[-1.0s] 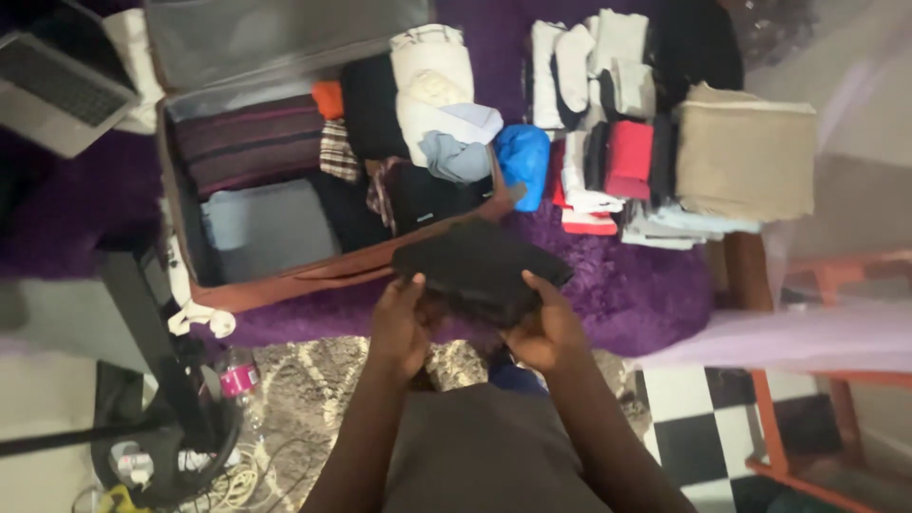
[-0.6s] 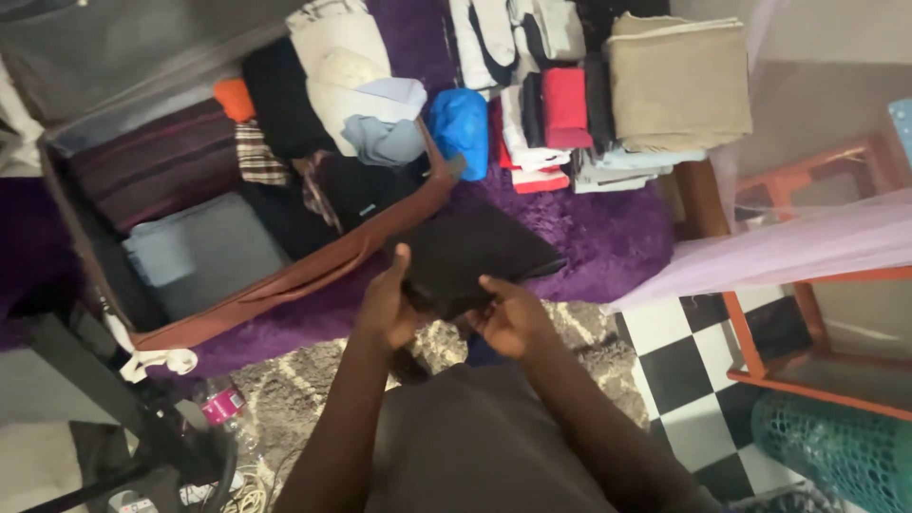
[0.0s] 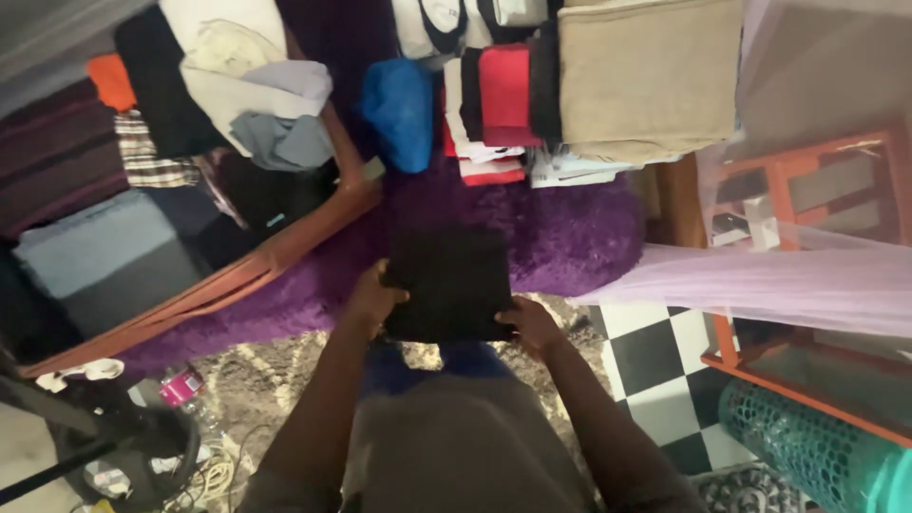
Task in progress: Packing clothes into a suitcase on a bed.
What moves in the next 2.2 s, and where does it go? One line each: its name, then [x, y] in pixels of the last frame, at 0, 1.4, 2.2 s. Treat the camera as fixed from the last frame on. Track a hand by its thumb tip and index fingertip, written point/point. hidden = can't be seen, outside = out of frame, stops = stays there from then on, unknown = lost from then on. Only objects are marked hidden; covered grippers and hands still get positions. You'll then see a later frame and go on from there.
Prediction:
folded black garment: [447, 282] [544, 211] [544, 211]
left hand: [409, 296]/[405, 262] [533, 162]/[530, 154] [644, 111]/[613, 99]
right hand: [498, 308]/[493, 296] [678, 174]/[677, 165] [694, 133]/[693, 106]

